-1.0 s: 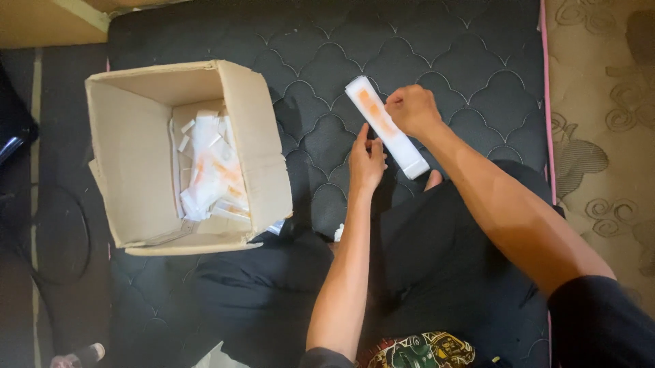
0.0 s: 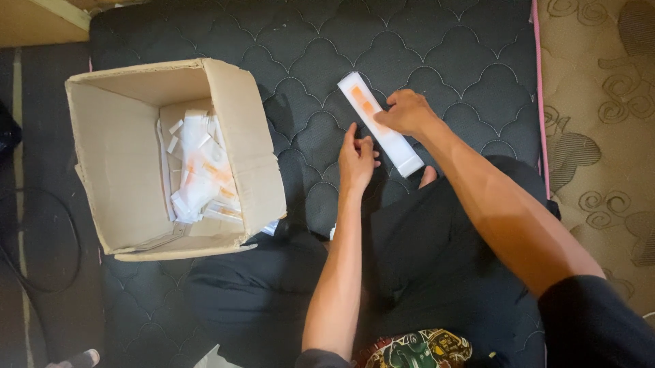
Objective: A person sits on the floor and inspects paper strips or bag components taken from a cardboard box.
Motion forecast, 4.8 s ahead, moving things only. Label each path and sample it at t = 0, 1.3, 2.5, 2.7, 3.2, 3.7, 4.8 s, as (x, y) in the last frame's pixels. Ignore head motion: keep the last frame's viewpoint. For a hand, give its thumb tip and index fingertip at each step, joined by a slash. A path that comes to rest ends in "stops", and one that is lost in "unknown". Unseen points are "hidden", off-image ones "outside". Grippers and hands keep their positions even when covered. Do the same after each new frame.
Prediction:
stack of white strips with orange print: (380, 124) (354, 156) (380, 121) (384, 114) stops
single translucent white strip: hidden hidden hidden hidden hidden (224, 142) (360, 147)
left hand: (367, 139)/(354, 125) (307, 112)/(303, 108) (284, 153)/(280, 134) (195, 153)/(201, 147) (266, 184)/(249, 186) (229, 185)/(228, 163) (367, 126)/(370, 147)
right hand: (383, 115)/(389, 103) (355, 181)/(350, 157) (355, 135)/(368, 94) (267, 180)/(264, 146) (238, 209)/(240, 159) (286, 166)/(285, 141) (381, 112)/(380, 106)

